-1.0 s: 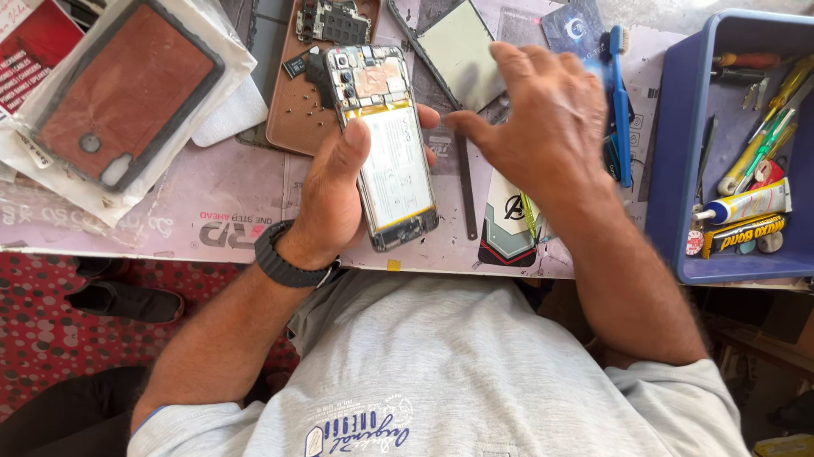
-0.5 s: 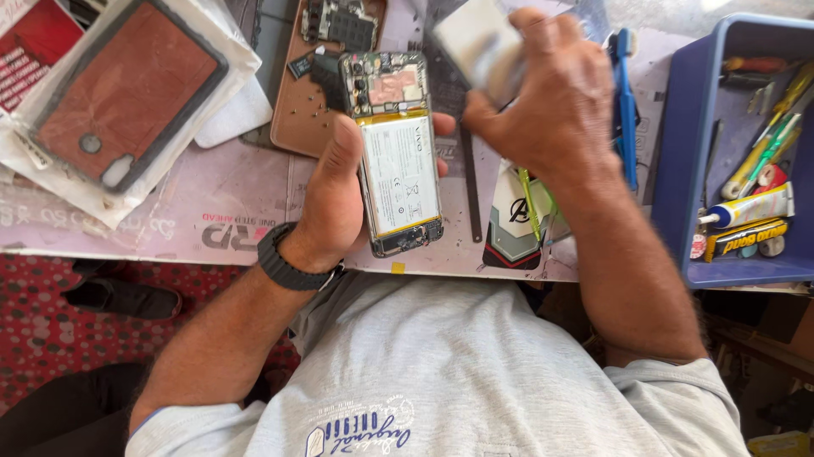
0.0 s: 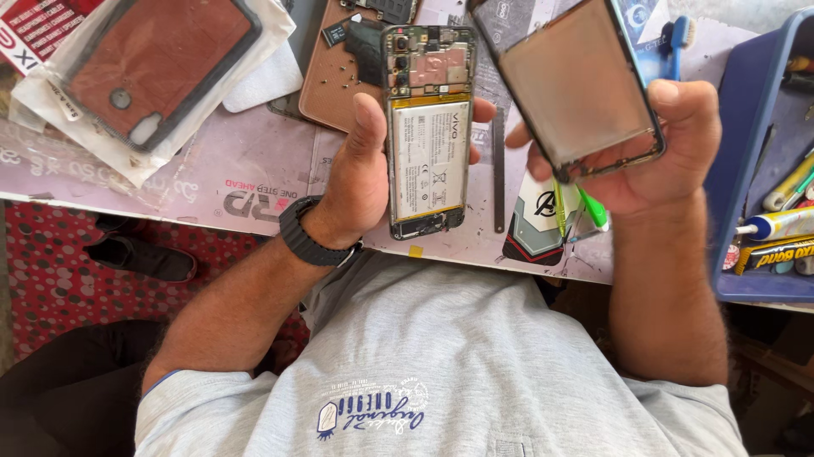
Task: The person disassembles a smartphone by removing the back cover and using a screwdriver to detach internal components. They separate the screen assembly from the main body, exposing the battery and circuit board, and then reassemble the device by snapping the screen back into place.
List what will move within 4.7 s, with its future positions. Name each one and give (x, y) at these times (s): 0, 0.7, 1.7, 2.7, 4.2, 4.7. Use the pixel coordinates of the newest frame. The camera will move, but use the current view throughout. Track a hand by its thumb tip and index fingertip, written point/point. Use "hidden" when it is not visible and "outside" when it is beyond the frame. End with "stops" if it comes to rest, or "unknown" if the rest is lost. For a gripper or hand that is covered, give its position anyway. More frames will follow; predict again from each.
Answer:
opened Vivo smartphone: (427, 132) (432, 133) (432, 133) (425, 131) (437, 133) (444, 135)
phone housing frame with metal plate: (566, 74) (569, 84) (567, 79) (501, 98) (549, 34) (530, 25)
left hand: (352, 107)/(462, 99) (355, 105)/(467, 100) (355, 97)/(470, 93) (379, 110)/(463, 92) (356, 93)/(468, 93) (362, 105)/(476, 113)
right hand: (659, 89)/(544, 76) (672, 99)/(566, 85) (658, 98)/(555, 87) (537, 180)/(511, 115) (530, 83)/(584, 18) (475, 176)/(503, 109)

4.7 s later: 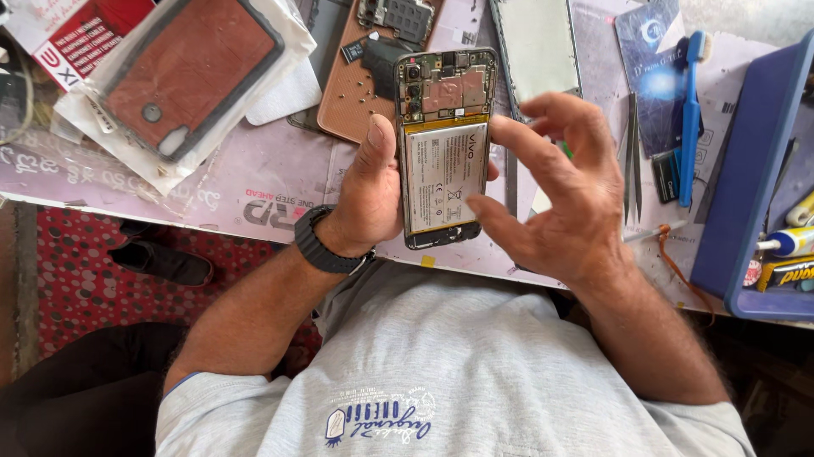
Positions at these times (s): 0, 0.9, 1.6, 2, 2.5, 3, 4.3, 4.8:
opened Vivo smartphone: (444, 149) (439, 134) (439, 135) (443, 132) (500, 109) (525, 79) (515, 89) (496, 96)
left hand: (363, 120)/(476, 126) (360, 147)/(448, 83) (356, 146)/(444, 87) (364, 145)/(453, 81) (459, 165)/(453, 55) (460, 160)/(462, 66) (454, 159)/(454, 71) (448, 161)/(440, 75)
right hand: (474, 187)/(502, 124) (458, 228)/(476, 135) (461, 224)/(474, 135) (463, 220)/(481, 131) (542, 213)/(500, 136) (620, 128)/(520, 127) (605, 120)/(517, 128) (583, 135)/(500, 137)

